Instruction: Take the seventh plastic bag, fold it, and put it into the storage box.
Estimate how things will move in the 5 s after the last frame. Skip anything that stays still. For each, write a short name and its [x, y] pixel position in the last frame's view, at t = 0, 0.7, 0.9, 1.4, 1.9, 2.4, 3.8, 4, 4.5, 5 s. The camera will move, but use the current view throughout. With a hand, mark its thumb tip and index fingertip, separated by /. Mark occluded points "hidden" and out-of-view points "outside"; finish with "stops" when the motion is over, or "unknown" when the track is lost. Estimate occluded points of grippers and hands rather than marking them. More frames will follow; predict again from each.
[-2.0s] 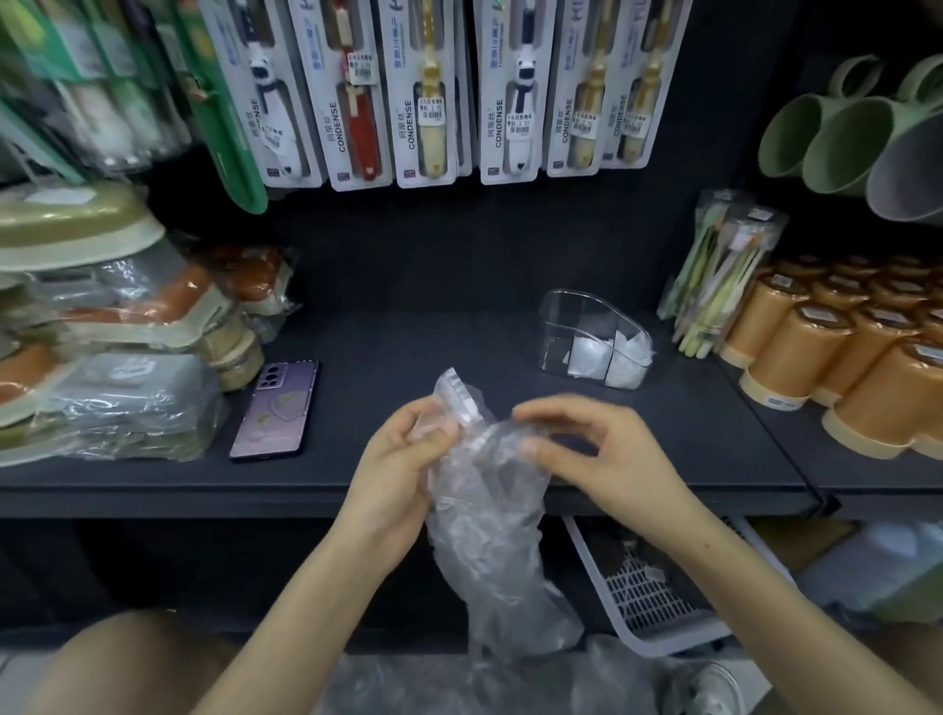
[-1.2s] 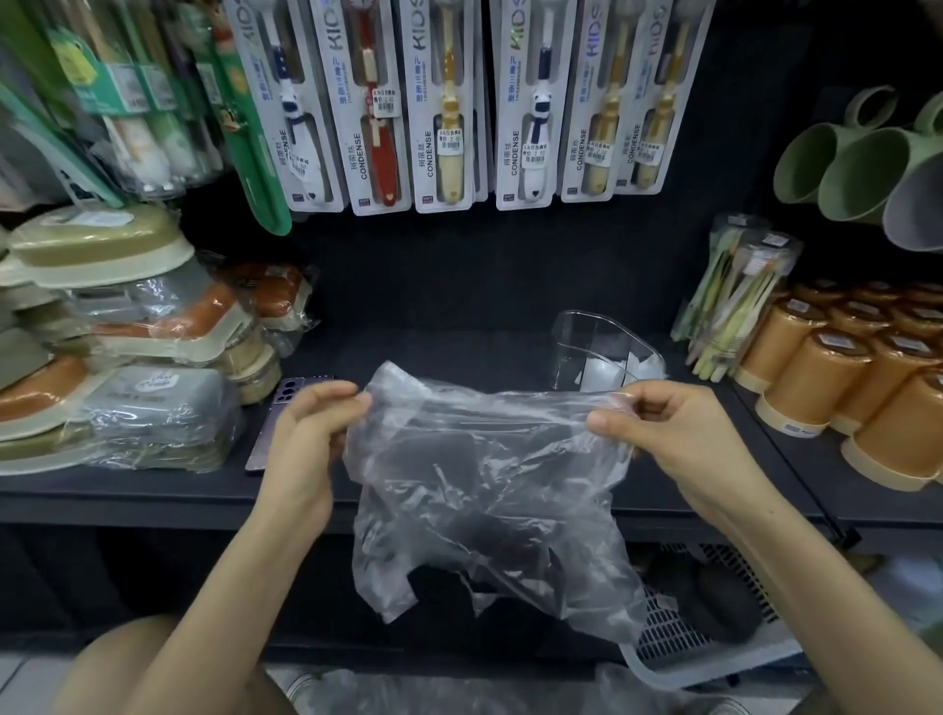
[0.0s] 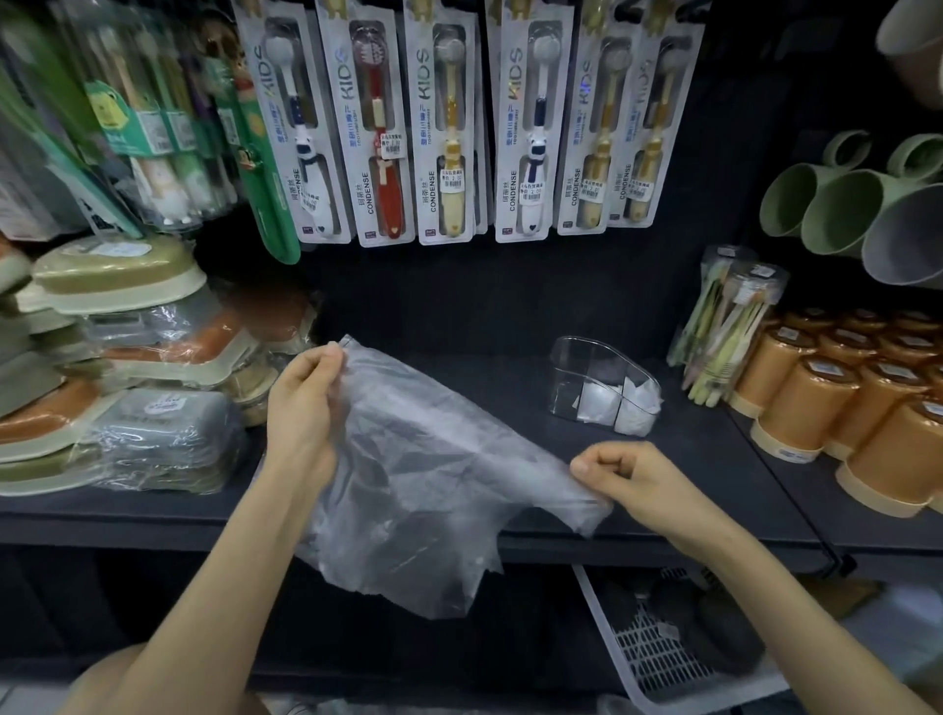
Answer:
translucent plastic bag: [424, 475] [445, 471] [462, 465] [461, 438] [494, 444] [501, 444] [519, 456] [510, 439] [499, 447] [486, 461]
left hand: [339, 345]/[348, 351] [355, 363]/[361, 376] [384, 363]/[385, 381] [359, 382]/[374, 422] [428, 448]/[390, 439] [405, 482]/[394, 461] [422, 530]/[428, 528] [420, 543]/[428, 539] [441, 475]/[436, 435] [442, 429]/[433, 404]
right hand: [568, 464]/[569, 490] [572, 404]/[593, 430] [578, 388]/[586, 414] [542, 440]/[559, 432] [572, 448]/[578, 476] [586, 456]/[588, 466] [430, 425]/[425, 411] [420, 420]/[415, 404] [493, 484]/[501, 463] [502, 419]/[516, 385]

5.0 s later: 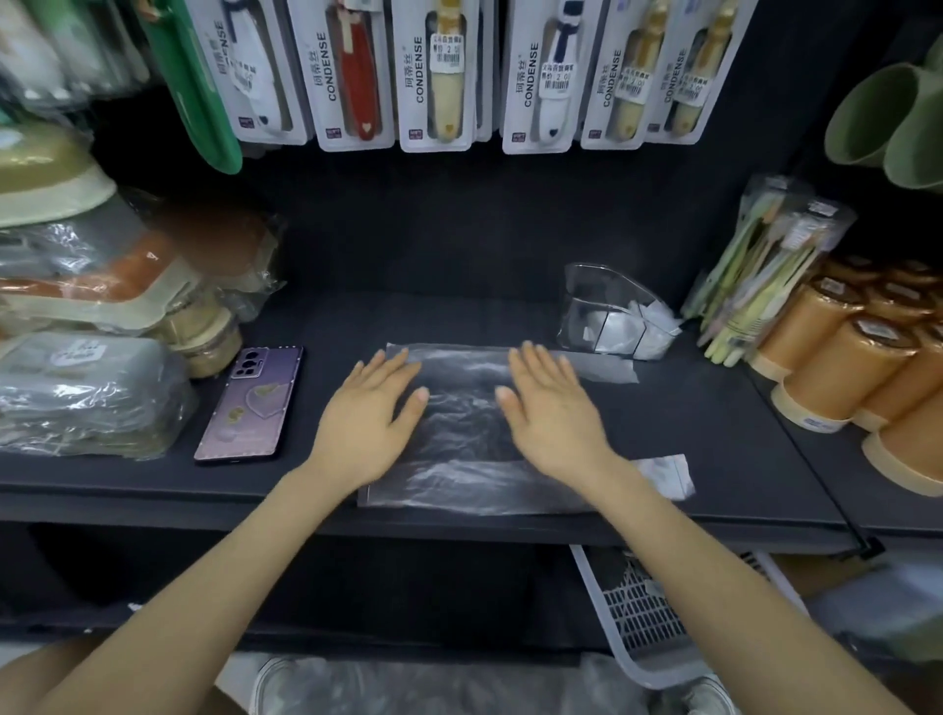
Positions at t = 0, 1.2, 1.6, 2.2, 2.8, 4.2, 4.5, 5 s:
translucent plastic bag: [479, 427] [486, 431] [509, 468] [527, 483] [511, 454] [544, 462] [532, 453] [528, 441]
left hand: [427, 393]/[417, 358] [437, 440]/[428, 396] [378, 479]/[410, 482] [420, 414]/[421, 445] [412, 408]/[398, 403] [474, 453]/[462, 388] [479, 451]/[454, 385] [444, 443]/[446, 440]
right hand: [499, 381]/[516, 340] [502, 527]/[515, 470] [526, 525]/[520, 540] [540, 474]/[556, 474] [536, 421]/[535, 431] [624, 465]/[632, 419] [538, 500]/[539, 482] [549, 437]/[545, 456]

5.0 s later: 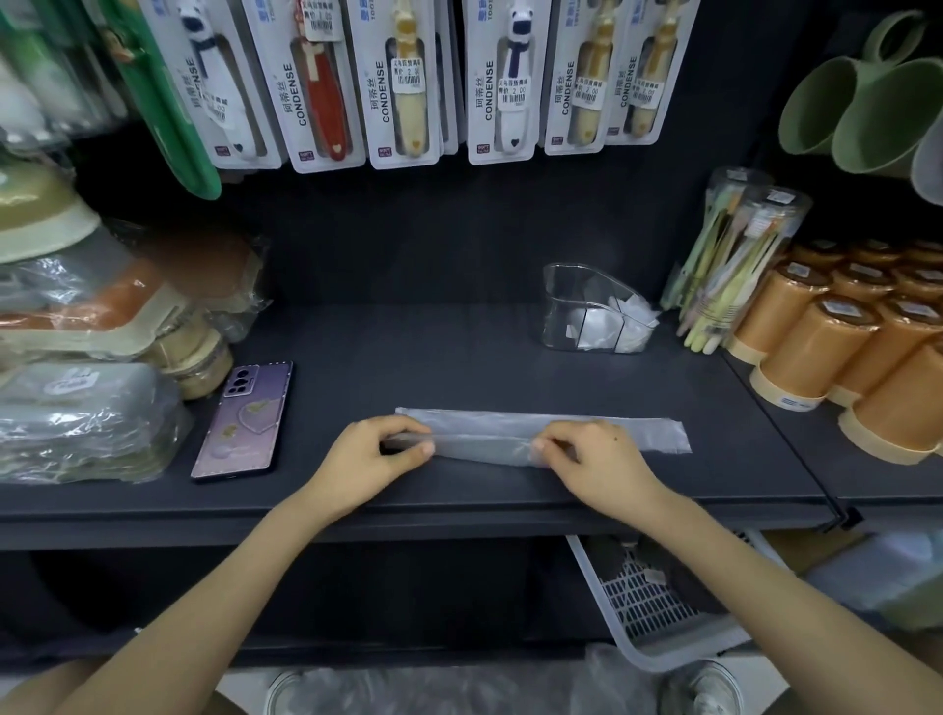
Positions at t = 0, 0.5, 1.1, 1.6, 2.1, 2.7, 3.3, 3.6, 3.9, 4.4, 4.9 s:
translucent plastic bag: [516, 438] [511, 431] [521, 430] [540, 432] [538, 435] [551, 434] [523, 443] [523, 441] [507, 402] [486, 393] [522, 437]
left hand: [434, 445]/[436, 442] [422, 408]/[423, 426] [472, 425]/[467, 388] [488, 437]/[472, 389] [485, 432]/[473, 390] [482, 434]/[472, 387] [544, 486]/[537, 456] [552, 483]/[543, 443] [519, 420]/[510, 453] [514, 410]/[487, 431] [499, 382]/[492, 376]
right hand: [535, 433]/[533, 452] [536, 416]/[548, 426] [532, 415]/[543, 425] [494, 434]/[493, 416] [556, 420]/[563, 405] [644, 441]/[641, 401] [597, 460]/[608, 471] [574, 436]/[578, 445] [576, 365]/[551, 388] [522, 430]/[526, 437] [558, 458]/[563, 464]

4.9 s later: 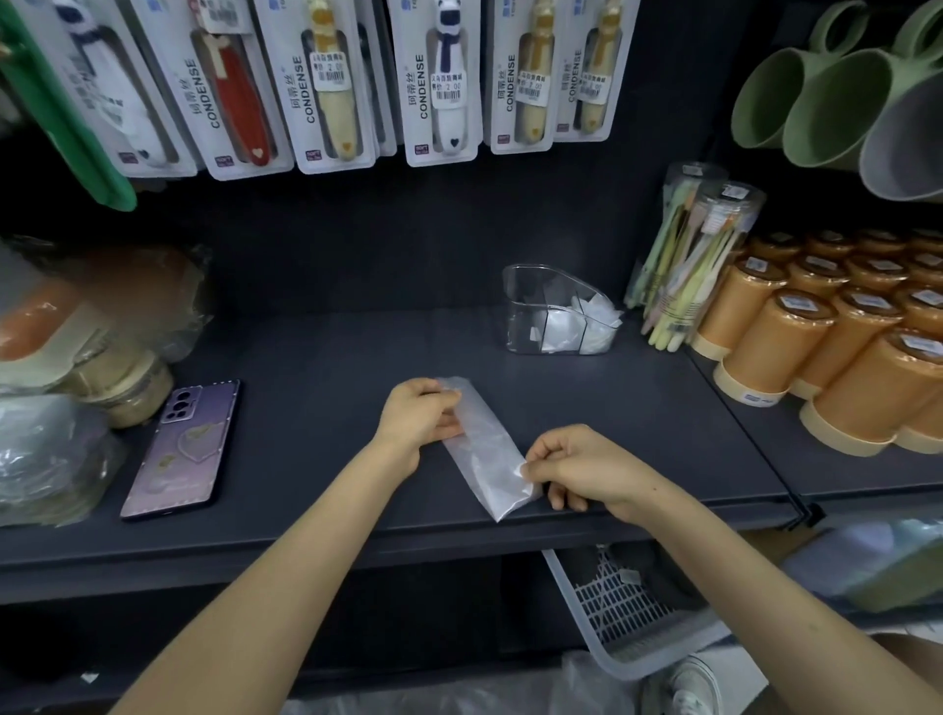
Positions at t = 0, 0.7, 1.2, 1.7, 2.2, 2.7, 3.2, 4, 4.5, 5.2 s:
translucent plastic bag: [483, 450] [511, 463] [519, 459] [524, 462] [542, 469] [531, 467] [521, 457] [520, 441] [521, 440] [511, 479]
left hand: [458, 392]/[452, 385] [459, 428]/[466, 407] [508, 475]/[506, 427] [489, 466]/[497, 416] [563, 477]/[564, 423] [476, 467]/[488, 415] [474, 438]/[471, 396] [516, 441]/[520, 435] [502, 436]/[517, 420] [513, 452]/[512, 407]
right hand: [520, 470]/[526, 477] [564, 471]/[556, 471] [537, 456]/[540, 432] [565, 501]/[559, 429] [583, 515]/[578, 438] [605, 462]/[618, 440] [588, 460]/[590, 479] [536, 428]/[535, 424] [527, 439]/[521, 418] [571, 429]/[535, 402]

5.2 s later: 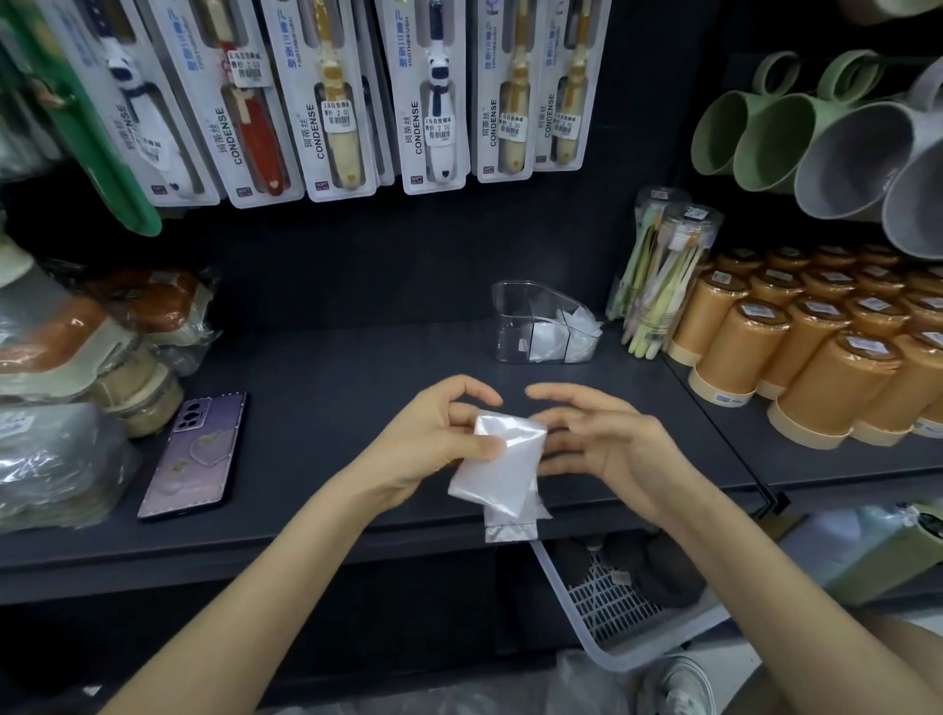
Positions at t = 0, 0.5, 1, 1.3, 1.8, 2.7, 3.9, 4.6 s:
translucent plastic bag: [501, 469] [531, 399] [572, 312] [549, 306] [548, 363] [550, 406] [557, 399] [553, 368]
clear plastic storage box: [542, 324] [542, 324] [542, 324] [538, 321] [537, 355] [542, 402] [551, 392] [554, 351]
left hand: [502, 445]/[501, 405] [527, 414]/[514, 412] [522, 327]/[485, 297] [531, 338]/[496, 268] [519, 399]/[495, 302] [519, 455]/[504, 349] [528, 432]/[508, 331] [480, 415]/[459, 366]
right hand: [552, 421]/[521, 400] [555, 373]/[548, 376] [587, 315]/[591, 315] [558, 303]/[573, 296] [570, 347]/[564, 357] [551, 420]/[567, 394] [568, 417]/[583, 387] [557, 622]/[571, 632]

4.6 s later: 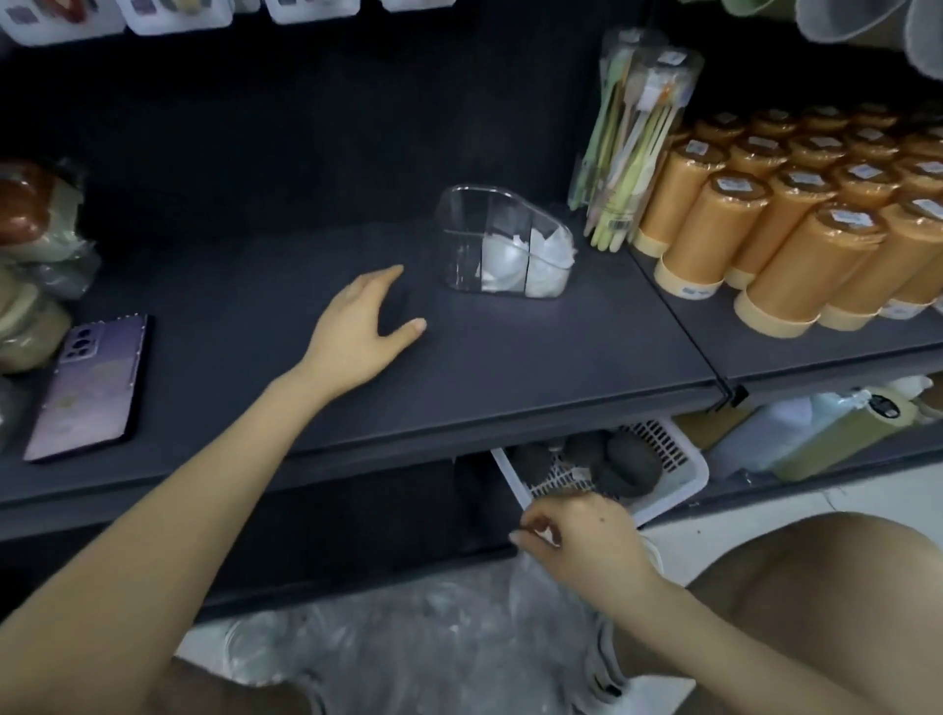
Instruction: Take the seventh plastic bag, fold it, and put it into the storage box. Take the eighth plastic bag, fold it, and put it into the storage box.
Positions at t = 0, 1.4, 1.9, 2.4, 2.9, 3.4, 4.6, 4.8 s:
translucent plastic bag: hidden [414, 552] [410, 521] [457, 443] [342, 427] [318, 533] [314, 497] [310, 464]
left hand: [421, 320]/[396, 266] [427, 513]/[399, 451] [363, 419]/[366, 403] [463, 465]/[450, 385] [318, 328]/[312, 366] [413, 407]/[380, 318] [258, 374]/[280, 316] [337, 314]/[317, 339]
right hand: [507, 524]/[523, 532] [418, 446]/[452, 469] [442, 391]/[474, 411] [407, 283]/[432, 311] [405, 393]/[414, 403] [348, 313]/[362, 343] [354, 360]/[354, 348] [336, 303]/[319, 264]

